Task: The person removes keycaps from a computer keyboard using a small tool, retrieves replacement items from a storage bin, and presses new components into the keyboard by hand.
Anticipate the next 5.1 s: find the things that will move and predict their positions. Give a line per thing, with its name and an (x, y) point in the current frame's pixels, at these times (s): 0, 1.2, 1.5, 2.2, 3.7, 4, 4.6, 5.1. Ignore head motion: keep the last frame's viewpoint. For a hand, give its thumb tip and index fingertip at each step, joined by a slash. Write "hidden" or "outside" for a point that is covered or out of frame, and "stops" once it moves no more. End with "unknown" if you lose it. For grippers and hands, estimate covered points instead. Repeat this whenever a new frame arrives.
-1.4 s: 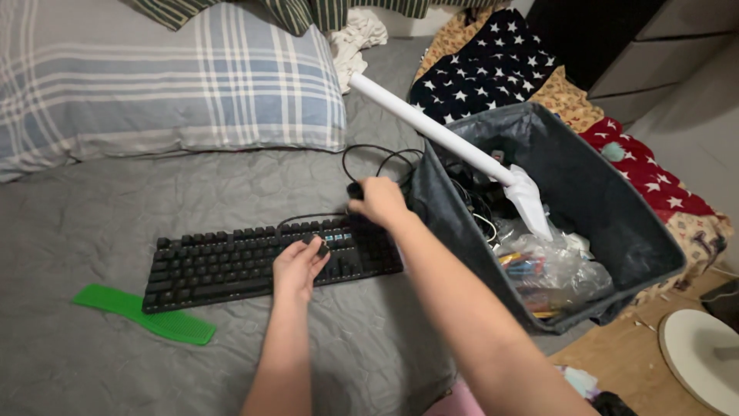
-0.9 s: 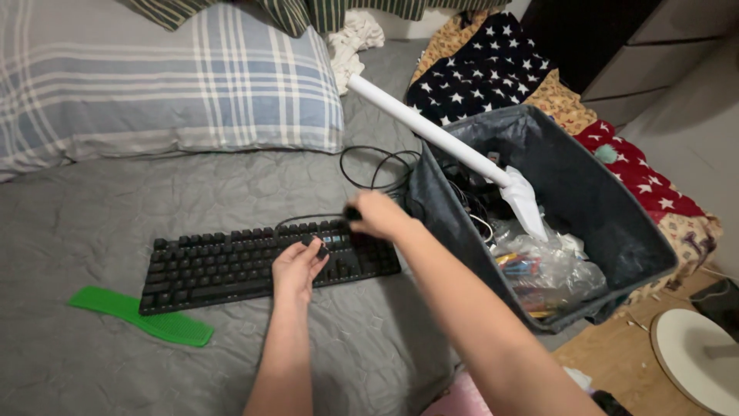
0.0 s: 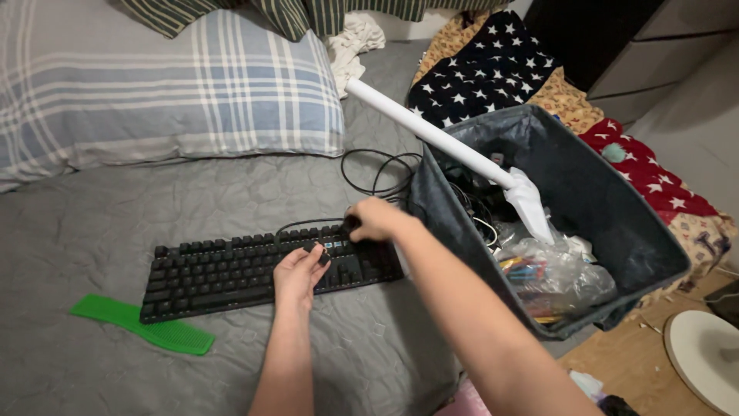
black brush attachment: (351, 224) (345, 223) (343, 230) (358, 216) (343, 211) (334, 227) (358, 219) (345, 217)
right hand: (355, 236)/(351, 220) (350, 232)/(345, 213) (349, 240)/(350, 221) (360, 233)/(361, 215) (338, 225)/(343, 207) (338, 233)/(333, 216) (355, 240)/(350, 219) (351, 241)/(342, 221)

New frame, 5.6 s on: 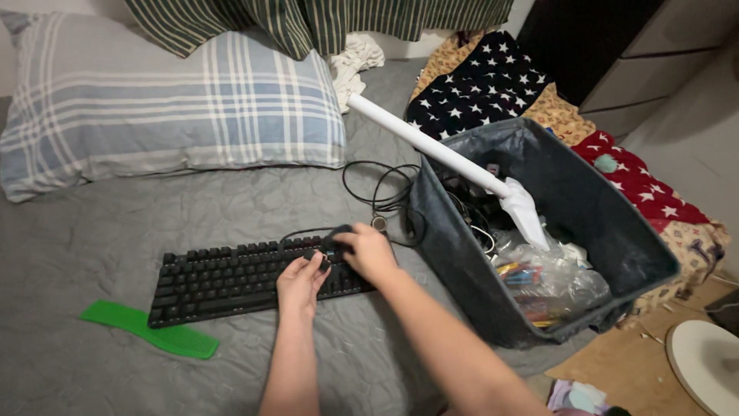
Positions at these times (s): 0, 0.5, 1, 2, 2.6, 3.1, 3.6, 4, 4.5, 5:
black brush attachment: (337, 239) (357, 201) (352, 210) (356, 204) stops
black keycap: (324, 265) (326, 261) (321, 242) (329, 271) (335, 259) (366, 234) (349, 241) stops
left hand: (319, 255)/(317, 256) (322, 252)/(320, 252) (329, 245)/(327, 243) (323, 263)/(318, 260) (323, 253)/(324, 255) stops
right hand: (349, 253)/(340, 234) (359, 203)/(363, 191) (350, 205)/(359, 196) (335, 292)/(340, 268) (344, 269)/(340, 253) (366, 240)/(368, 228) (354, 242)/(351, 232) (355, 247)/(349, 236) stops

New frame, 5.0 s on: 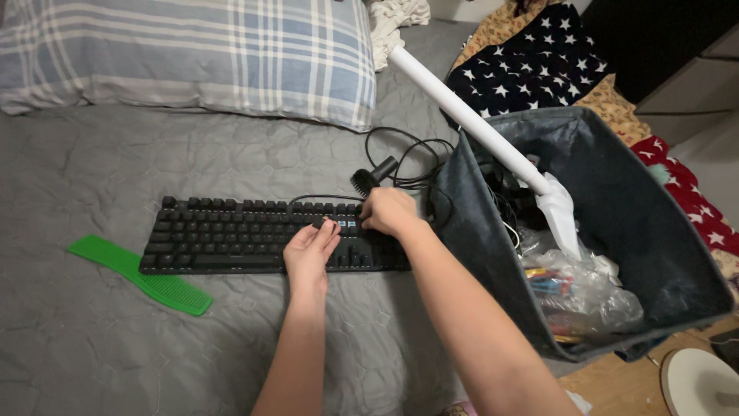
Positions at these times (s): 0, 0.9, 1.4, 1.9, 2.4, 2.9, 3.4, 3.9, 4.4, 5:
black keycap: (318, 223) (321, 222) (341, 217) (347, 217) (350, 216) (351, 221) (350, 222) (350, 223) hidden hidden
left hand: (329, 222)/(329, 223) (332, 222)/(330, 220) (338, 219)/(341, 218) (331, 218)/(339, 216) (318, 223)/(327, 221) (319, 223)/(328, 220) (319, 223)/(330, 221) (319, 224)/(330, 221) (342, 221)/(349, 221) (340, 222)/(350, 215)
right hand: (366, 228)/(365, 216) (370, 208)/(369, 200) (348, 230)/(344, 213) (354, 225)/(346, 211) (357, 219)/(356, 207) (358, 225)/(355, 214) (355, 228)/(354, 216) (366, 209)/(359, 202) (355, 222)/(343, 209) (351, 220)/(343, 202)

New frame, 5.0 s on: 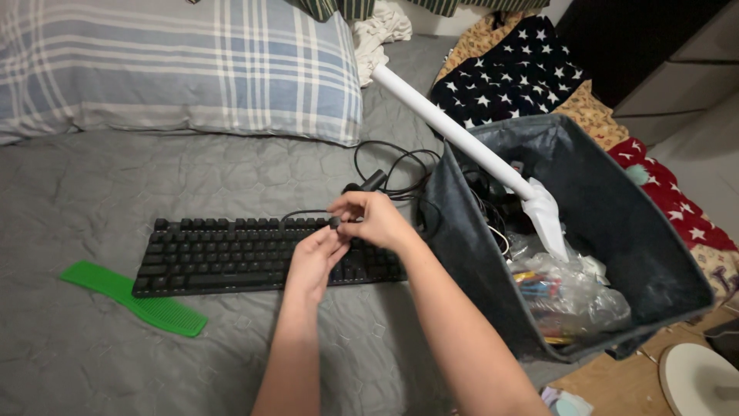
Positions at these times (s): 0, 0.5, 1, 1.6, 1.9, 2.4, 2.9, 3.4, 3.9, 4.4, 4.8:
black keycap: (335, 223) (337, 228) (334, 232) (334, 238) (334, 238) hidden hidden hidden hidden hidden hidden
left hand: (333, 234)/(342, 226) (328, 250)/(323, 235) (327, 251)/(324, 239) (327, 252)/(325, 242) (328, 253)/(326, 245) (320, 253)/(325, 242) (339, 247)/(337, 231) (336, 241)/(337, 224) (342, 251)/(332, 240) (343, 244)/(332, 235) (347, 249)/(332, 231)
right hand: (342, 231)/(334, 214) (343, 230)/(337, 218) (343, 237)/(335, 225) (338, 236)/(336, 229) (340, 242)/(338, 232) (360, 239)/(334, 233) (368, 240)/(344, 231) (379, 241)/(359, 230) (358, 250)/(358, 238) (352, 252)/(358, 239) (365, 247)/(366, 234)

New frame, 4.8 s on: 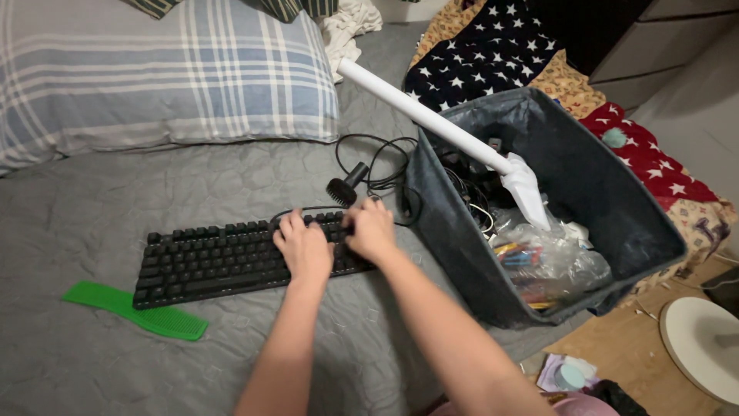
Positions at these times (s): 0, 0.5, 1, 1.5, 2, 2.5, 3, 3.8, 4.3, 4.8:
left hand: (331, 244)/(315, 228) (331, 234)/(327, 230) (333, 231)/(332, 227) (338, 239)/(328, 227) (331, 239)/(333, 226) (333, 235)/(332, 231) (333, 243)/(339, 229) (336, 246)/(336, 229) (325, 253)/(313, 228) (321, 257)/(311, 229)
right hand: (349, 240)/(348, 228) (345, 242)/(354, 226) (346, 244)/(354, 225) (348, 238)/(353, 227) (353, 242)/(342, 233) (348, 235)/(351, 233) (352, 240)/(353, 235) (351, 246)/(353, 232) (334, 246)/(331, 232) (324, 245)/(328, 238)

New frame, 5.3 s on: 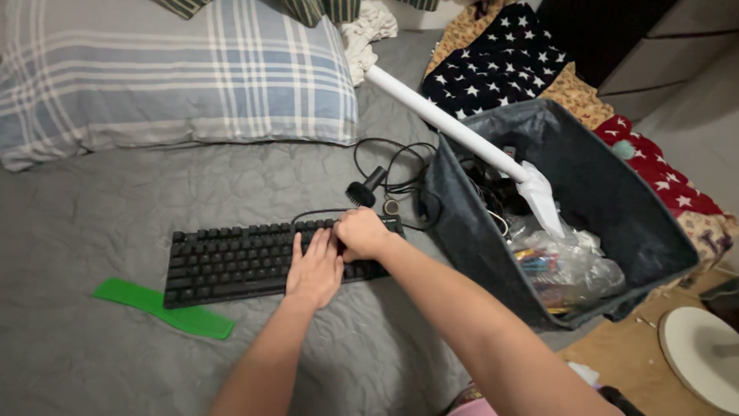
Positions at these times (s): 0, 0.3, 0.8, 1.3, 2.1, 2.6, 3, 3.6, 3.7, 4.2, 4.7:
right hand: (348, 256)/(346, 236) (348, 257)/(347, 236) (348, 257)/(347, 239) (347, 256)/(343, 239) (340, 249)/(341, 243) (351, 253)/(359, 248) (342, 244)/(350, 241) (341, 244)/(349, 246) (341, 243)/(352, 244) (359, 243)/(362, 238) (361, 247)/(371, 236)

